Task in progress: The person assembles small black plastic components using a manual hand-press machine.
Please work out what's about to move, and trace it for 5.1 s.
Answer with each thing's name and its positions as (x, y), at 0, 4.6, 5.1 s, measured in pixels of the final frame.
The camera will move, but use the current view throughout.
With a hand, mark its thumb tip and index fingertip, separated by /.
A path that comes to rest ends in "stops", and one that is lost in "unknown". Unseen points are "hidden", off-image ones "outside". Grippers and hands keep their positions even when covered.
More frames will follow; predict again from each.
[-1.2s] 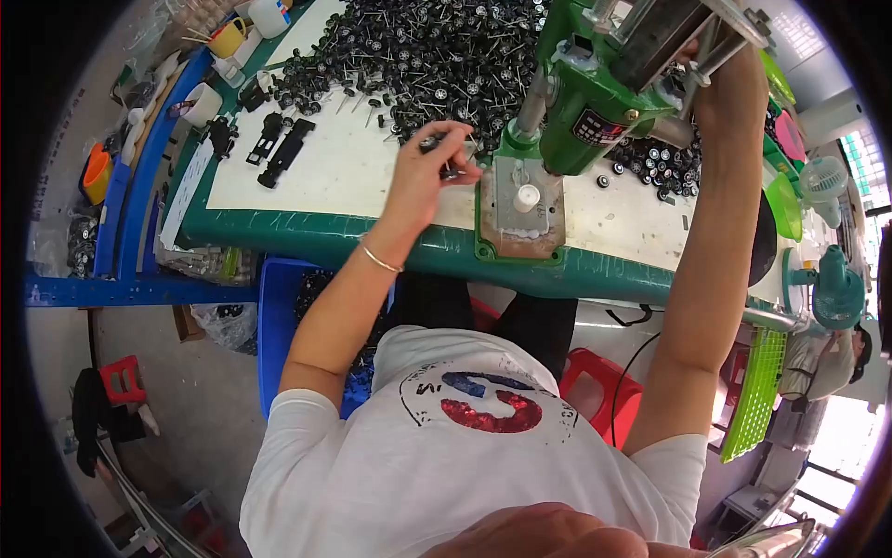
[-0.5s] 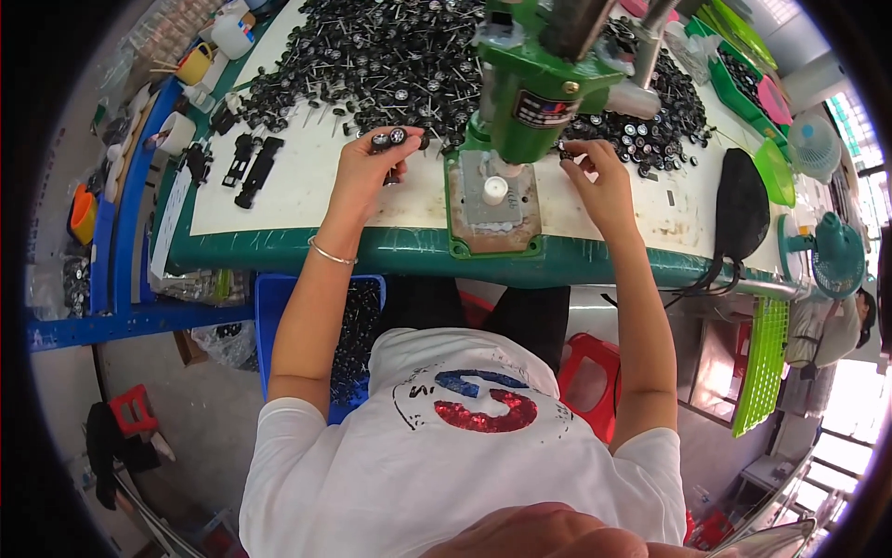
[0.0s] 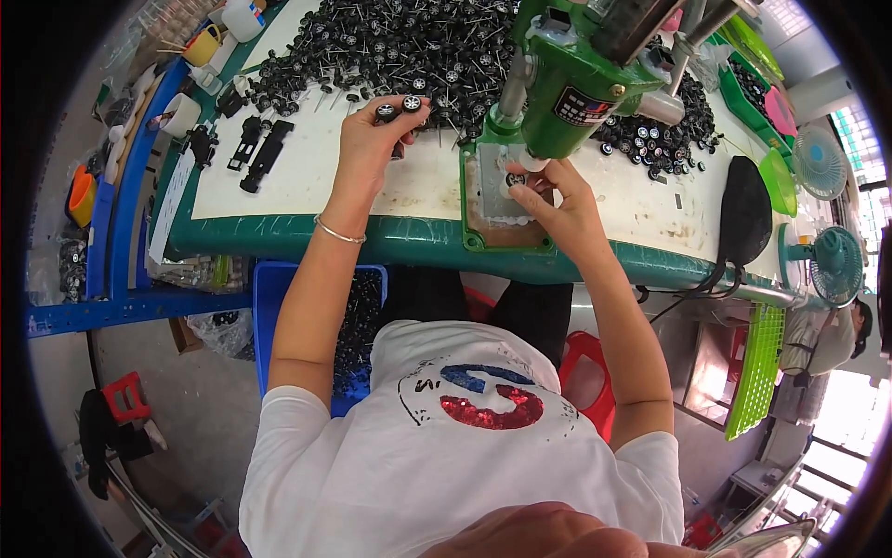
metal press lever: (704, 28) hidden (697, 76)
bunch of black wheeled axles: (399, 110) (483, 173) (484, 187)
left hand: (426, 114)/(423, 104) (522, 175)/(524, 165) (521, 181)/(520, 176)

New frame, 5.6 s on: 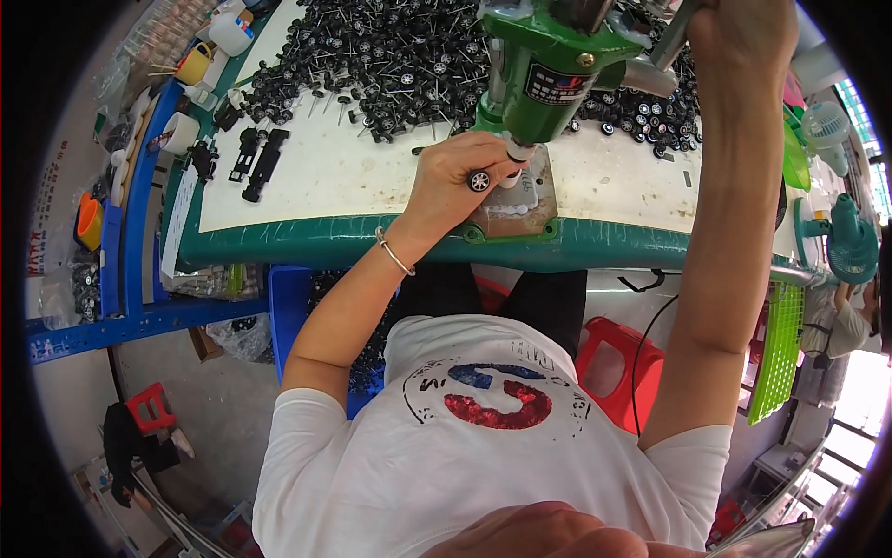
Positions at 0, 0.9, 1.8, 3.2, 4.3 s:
metal press lever: (676, 31) (692, 47) (653, 7) outside (706, 80)
bunch of black wheeled axles: (479, 180) (470, 168) (409, 151) (473, 152) (475, 160)
small black wheel: hidden hidden (575, 127) (509, 173) (509, 173)
left hand: (518, 169)/(508, 167) (517, 166)/(513, 156) (422, 165)/(401, 160) (517, 158)/(515, 147) (513, 165)/(508, 150)

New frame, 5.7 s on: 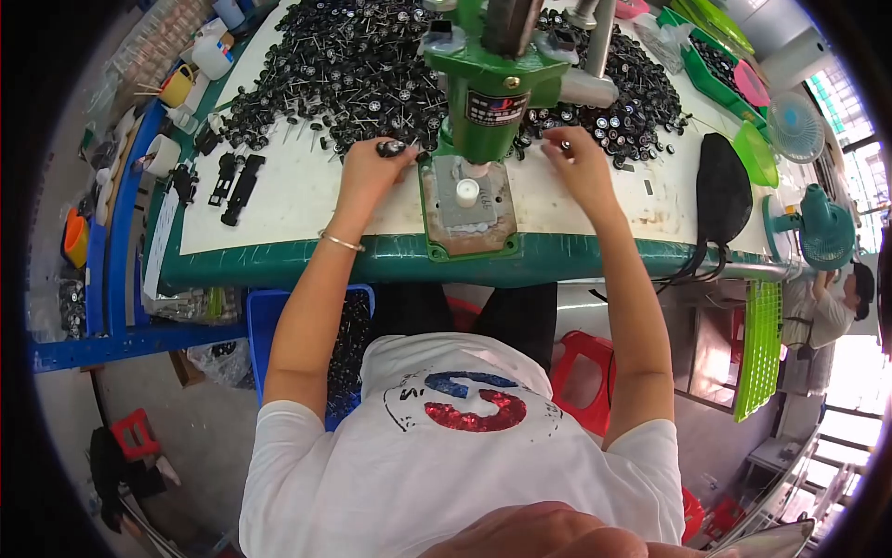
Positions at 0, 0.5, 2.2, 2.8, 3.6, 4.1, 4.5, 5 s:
metal press lever: (602, 31) (602, 31) (627, 44) (636, 87) (619, 6) (628, 3) stops
bunch of black wheeled axles: (392, 148) (375, 165) (431, 179) (432, 180) (347, 166) (365, 161) (388, 178) (399, 170)
small black wheel: (564, 145) (523, 161) (469, 195) (469, 195) hidden hidden hidden hidden
small black wheel: hidden hidden hidden hidden hidden hidden (557, 145) (470, 188)
left hand: (416, 155)/(408, 161) (415, 161)/(416, 156) (479, 184)/(472, 175) (473, 188)/(471, 178) (378, 157)/(378, 155) (392, 159)/(387, 155) (403, 148)/(411, 142) (444, 177)/(444, 169)
right hand: (548, 145)/(548, 137) (526, 156)/(522, 143) unknown

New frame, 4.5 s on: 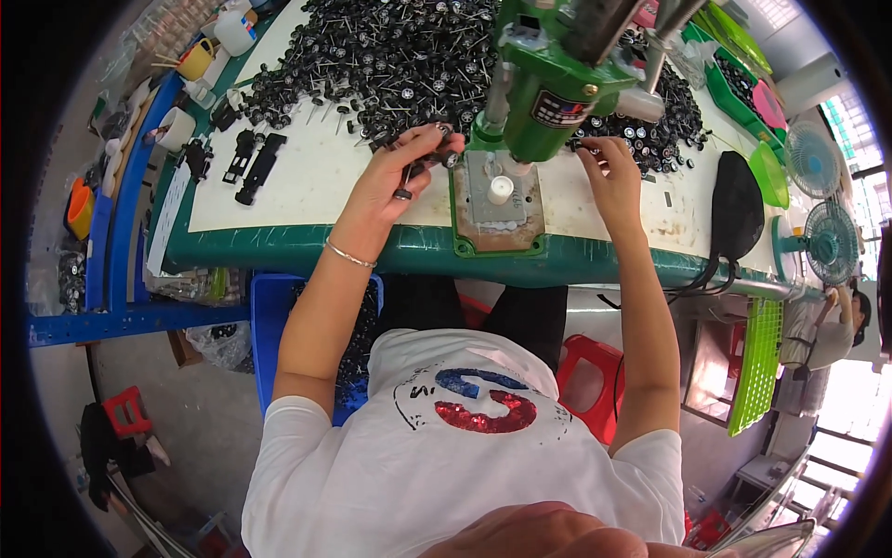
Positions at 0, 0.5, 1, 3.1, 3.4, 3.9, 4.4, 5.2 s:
metal press lever: (672, 25) (672, 25) (672, 25) hidden (654, 86) (676, 90) (697, 108) outside
bunch of black wheeled axles: (415, 167) (429, 160) (452, 163) (455, 159) (456, 162) (462, 164) (468, 170) (458, 160)
small black wheel: (584, 149) (500, 184) hidden (499, 192) (499, 192) (499, 192) (498, 189) (497, 184)
left hand: (434, 138)/(441, 133) (475, 172)/(474, 163) (507, 187)/(495, 178) (507, 181)/(494, 176) (507, 183)/(496, 176) (507, 184)/(502, 171) (508, 187)/(505, 174) (497, 171)/(494, 159)
right hand: (580, 154)/(582, 146) (507, 198)/(506, 175) (571, 157)/(571, 131) unknown

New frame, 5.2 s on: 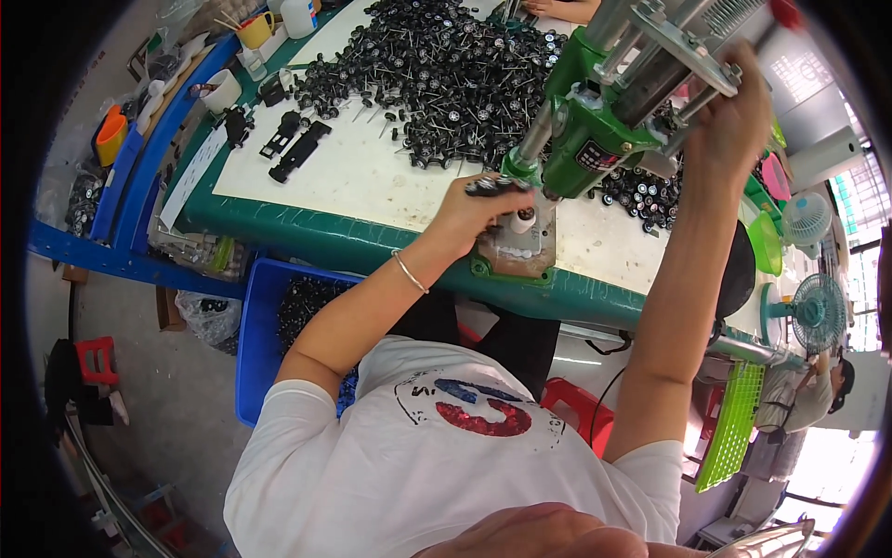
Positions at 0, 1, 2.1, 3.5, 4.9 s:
metal press lever: (725, 81) (685, 116) (685, 116) (685, 116) (682, 133)
black wheel with metal axle: hidden hidden (433, 184) (485, 196) (535, 197)
left hand: (527, 202)/(525, 191) (417, 164)/(414, 141) (429, 194)/(431, 178) (481, 208)/(483, 199) (536, 205)/(538, 195)
right hand: (739, 54)/(726, 53) (634, 202)/(642, 192) (575, 274)/(568, 244) (532, 214)/(534, 207) (746, 63)/(716, 51)

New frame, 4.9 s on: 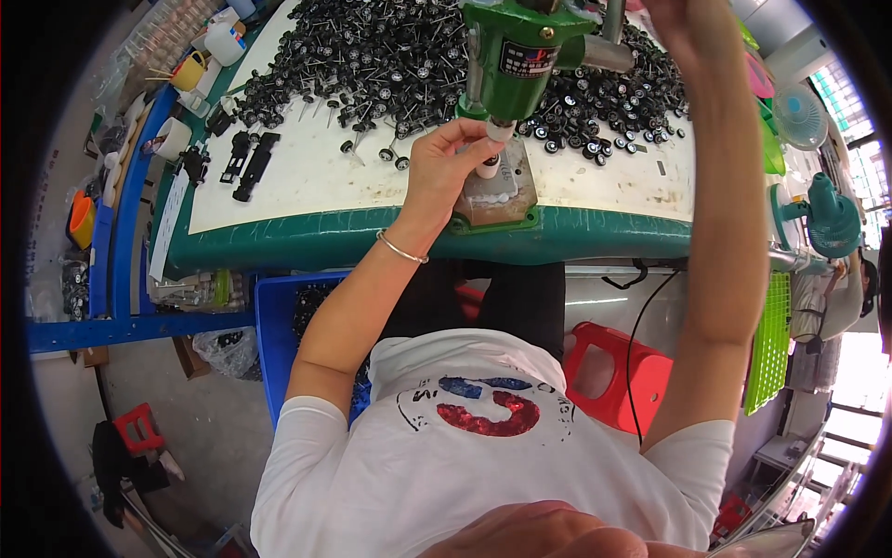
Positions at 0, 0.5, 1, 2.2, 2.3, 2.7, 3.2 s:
metal press lever: (615, 17) (619, 27) (624, 41) (614, 10) stops
black wheel with metal axle: (488, 138) (486, 146) (487, 146) (375, 181) (376, 184) (382, 173) (396, 166)
black wheel with metal axle: (401, 163) hidden hidden (402, 163) (401, 164) (413, 156) (428, 139)
small black wheel: hidden hidden hidden (548, 147) (548, 147) (535, 133) (485, 159)
left hand: (492, 146)/(491, 135) (493, 150)/(492, 138) (490, 150)/(489, 139) (398, 179)/(392, 166) (400, 178)/(392, 166) (408, 165)/(404, 159) (423, 151)/(425, 138)

